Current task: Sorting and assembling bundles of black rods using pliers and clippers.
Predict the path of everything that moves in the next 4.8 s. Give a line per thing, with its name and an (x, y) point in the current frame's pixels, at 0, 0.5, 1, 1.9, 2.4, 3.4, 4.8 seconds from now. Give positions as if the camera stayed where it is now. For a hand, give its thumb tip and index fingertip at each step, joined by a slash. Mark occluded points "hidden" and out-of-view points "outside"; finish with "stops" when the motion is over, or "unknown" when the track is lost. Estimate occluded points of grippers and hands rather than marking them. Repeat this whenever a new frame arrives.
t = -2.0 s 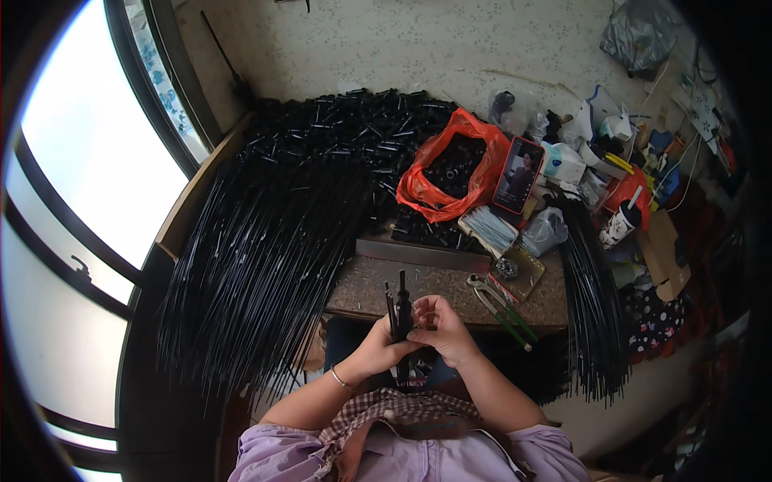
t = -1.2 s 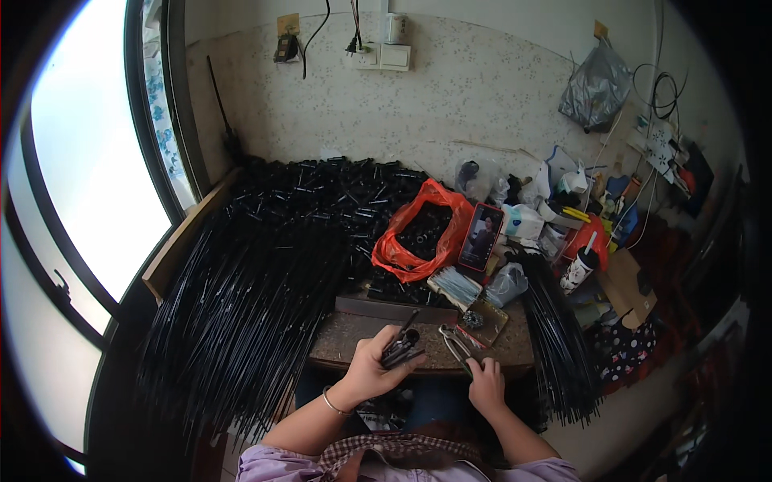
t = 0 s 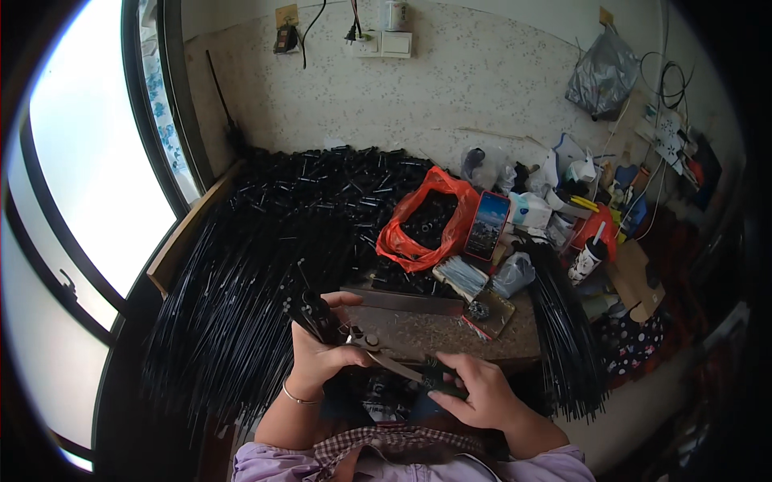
green-handled pliers: (404, 368) (426, 371) (416, 384) (404, 386) (413, 384) (405, 367) (434, 349)
black rod bundle with hub: (318, 318) (348, 313) (351, 319) (358, 318) (348, 334) (323, 321) (362, 320)
left hand: (378, 360)/(354, 298) (395, 367)/(379, 317) (384, 381)/(373, 321) (391, 349)/(376, 328) (395, 350)/(382, 322) (334, 348)/(341, 327) (404, 361)/(381, 315)
right hand: (427, 409)/(430, 375) (444, 397)/(445, 371) (434, 419)/(426, 409) (406, 417)/(391, 408) (407, 403)/(412, 393) (449, 391)/(444, 374) (421, 405)/(417, 385)

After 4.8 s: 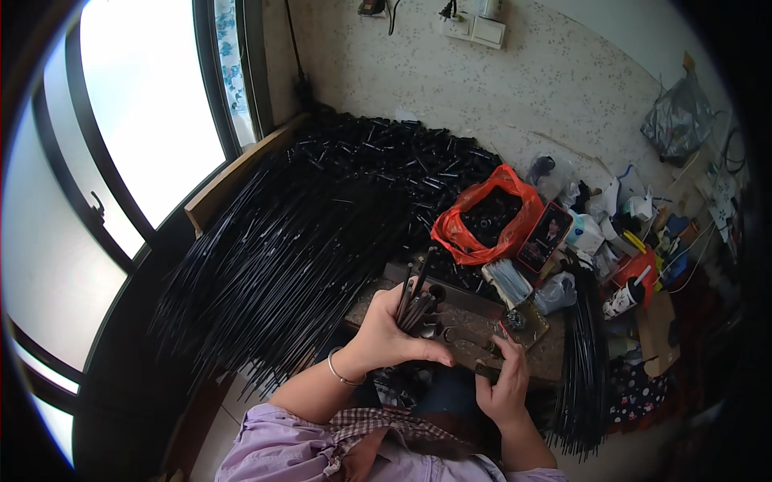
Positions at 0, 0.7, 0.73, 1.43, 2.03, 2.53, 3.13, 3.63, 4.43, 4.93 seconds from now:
green-handled pliers: (470, 351) (432, 383) (429, 383) (490, 324) (542, 309) (534, 332) (531, 335) (451, 386) (465, 388) (476, 356)
black rod bundle with hub: (417, 307) (429, 308) (429, 307) (409, 309) (439, 339) (456, 351) (454, 358) (417, 315) stops
left hand: (450, 360)/(437, 306) (460, 346)/(444, 319) (460, 345)/(444, 317) (447, 343)/(435, 308) (465, 368)/(464, 333) (487, 383)/(481, 333) (476, 385)/(484, 333) (452, 358)/(444, 326) (460, 354)/(446, 324) (450, 337)/(444, 306)
right hand: (442, 404)/(443, 382) (429, 408)/(422, 406) (423, 407)/(418, 406) (512, 333)/(514, 326) (520, 324)/(529, 319) (475, 364)/(489, 351) (466, 368)/(489, 353) (456, 409)/(441, 386) (456, 407)/(458, 373) (473, 381)/(477, 362)

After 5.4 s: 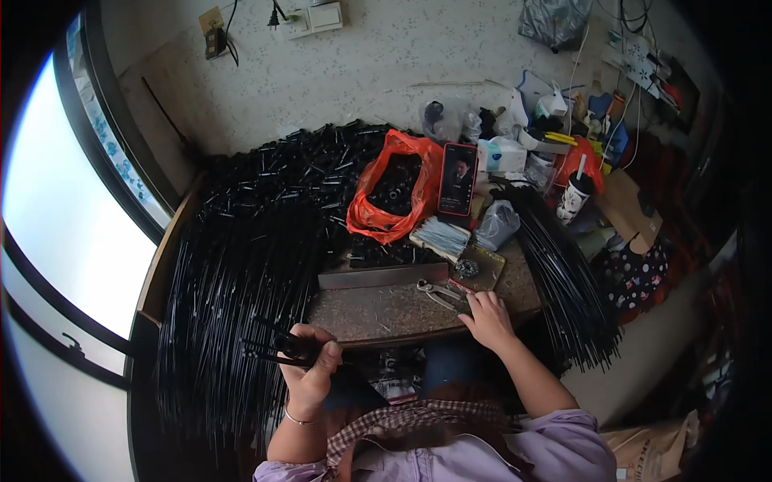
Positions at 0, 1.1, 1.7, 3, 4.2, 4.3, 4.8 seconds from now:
black rod bundle with hub: (293, 348) (301, 361) (473, 342) (428, 298) (375, 356) (376, 356) (387, 349)
left hand: (341, 345)/(327, 341) (328, 356)/(316, 349) (348, 356)/(368, 355) (384, 202)/(384, 202) (369, 331)/(373, 319) (368, 332)/(373, 320) (385, 339)/(388, 330)
right hand: (460, 317)/(470, 296) (640, 392)/(609, 424) (617, 290)/(583, 262) (446, 262)/(441, 258) (398, 338)/(399, 323) (398, 337)/(399, 323) (406, 333)/(394, 316)

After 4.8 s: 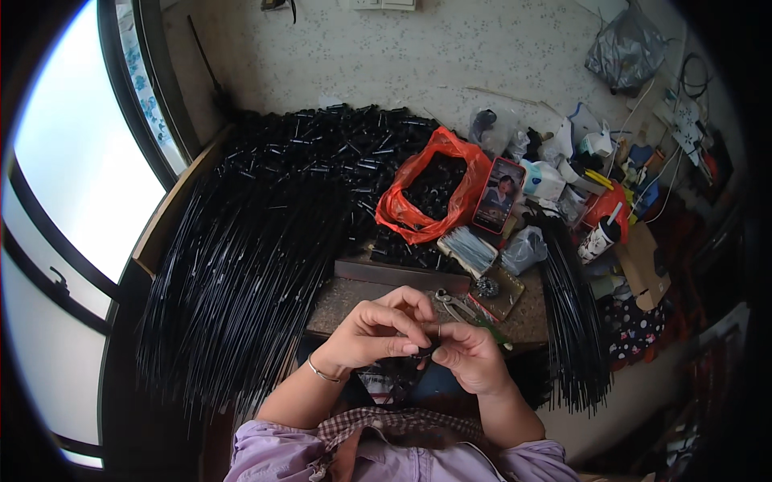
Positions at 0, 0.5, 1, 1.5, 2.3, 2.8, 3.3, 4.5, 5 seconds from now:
green-handled pliers: (470, 317) (470, 317) (470, 317) (470, 317) (462, 326) (425, 359) (407, 379) (428, 360) (430, 373)
black rod bundle with hub: (414, 364) (417, 367) (407, 373) (405, 387) (399, 384) (350, 341) (347, 343) (353, 341) (376, 335)
round black plastic cap: (428, 345) (447, 328) (421, 342) (401, 349) (395, 351) (354, 323) (349, 329) (352, 323) (376, 321)
left hand: (416, 355)/(422, 346) (430, 333)/(428, 328) (429, 353)/(424, 330) (388, 350)/(411, 349) (423, 362)/(418, 362) (341, 305)/(374, 286) (377, 326)/(386, 301) (409, 361)/(384, 313) (424, 337)/(406, 319)
right hand: (436, 350)/(426, 329) (450, 337)/(448, 317) (428, 349)/(438, 327) (423, 362)/(436, 339) (473, 360)/(474, 341) (448, 396)/(458, 385) (418, 430)/(403, 417) (446, 371)/(447, 350) (437, 404)/(419, 374)

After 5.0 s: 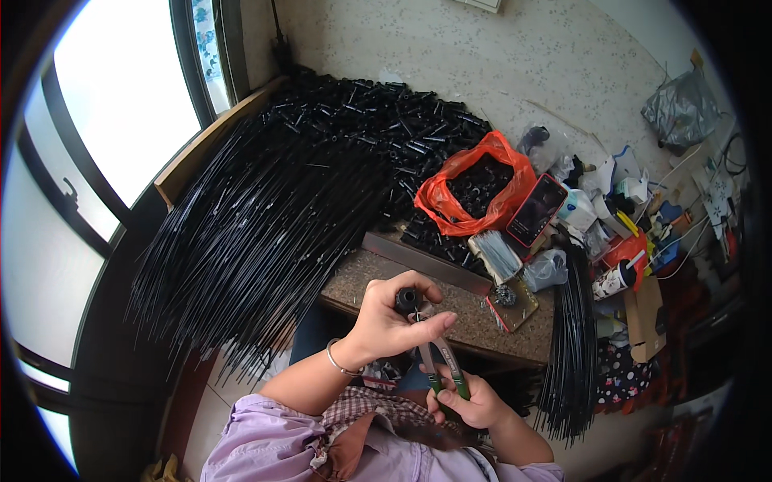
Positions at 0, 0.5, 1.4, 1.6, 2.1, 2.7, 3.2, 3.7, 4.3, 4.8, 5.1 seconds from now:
green-handled pliers: (440, 365) (434, 364) (482, 275) (496, 275) (543, 314) (526, 378) (436, 361) (456, 362) (433, 365) (457, 314) (455, 312)
black rod bundle with hub: (405, 313) (420, 316) (404, 314) (404, 322) (444, 343) (442, 349) (397, 317) (401, 323) (384, 332) (379, 333) (397, 326)
round black plastic cap: (408, 299) (421, 303) (405, 306) (405, 316) (449, 331) (447, 338) (398, 304) (402, 312) (381, 319) (377, 322) (336, 267)
left hand: (453, 325)/(438, 303) (458, 320)/(447, 304) (445, 320)/(436, 297) (443, 328)/(437, 310) (487, 355)/(481, 301) (480, 365)/(476, 300) (441, 338)/(439, 293) (441, 323)/(430, 304) (427, 326)/(418, 301) (407, 333)/(415, 310) (338, 287)/(365, 227)
right hand: (439, 397)/(426, 364) (427, 396)/(417, 388) (504, 299)/(504, 290) (505, 300)/(515, 291) (475, 345)/(488, 330) (447, 351)/(482, 339) (440, 398)/(429, 375) (467, 389)/(461, 354) (433, 387)/(433, 353) (459, 336)/(477, 330) (453, 346)/(473, 321)

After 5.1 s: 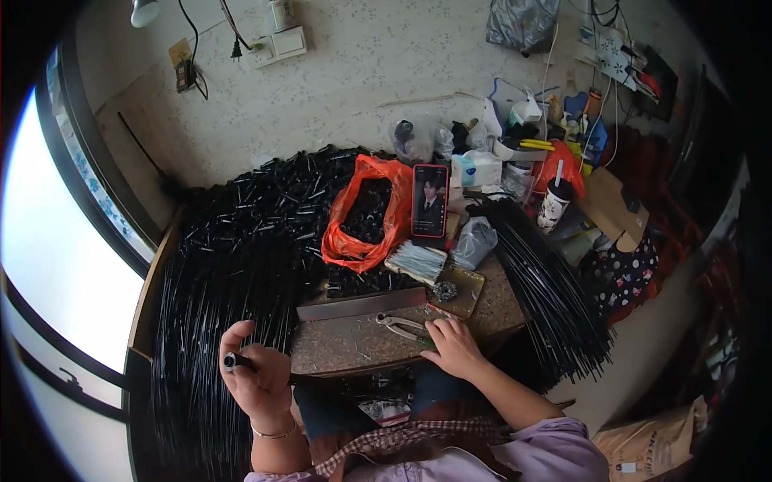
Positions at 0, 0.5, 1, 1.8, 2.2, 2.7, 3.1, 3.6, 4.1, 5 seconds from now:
black rod bundle with hub: (302, 382) (524, 194) (536, 249) hidden hidden hidden hidden hidden hidden hidden
round black plastic cap: (234, 360) (461, 122) hidden hidden hidden hidden hidden hidden hidden hidden
loose bunch of black rods: hidden hidden hidden (156, 310) (147, 197) (254, 197) (290, 224) (322, 260) (314, 259) (396, 366)
left hand: (234, 374)/(247, 321) (302, 376)/(299, 338) (183, 351)/(176, 342) (157, 337)/(156, 338) (159, 221)/(160, 233) (279, 215)/(279, 223) (327, 250)/(326, 241) (334, 282)/(345, 277) (334, 290)/(341, 270) (393, 394)/(404, 386)
right hand: (423, 359)/(428, 329) (560, 259)/(567, 238) (558, 269)/(566, 266) (436, 332)/(439, 317) (422, 343)/(412, 330) (441, 342)/(434, 328) (362, 358)/(362, 319) (362, 352)/(359, 340) (357, 358)/(365, 335) (393, 297)/(366, 319)

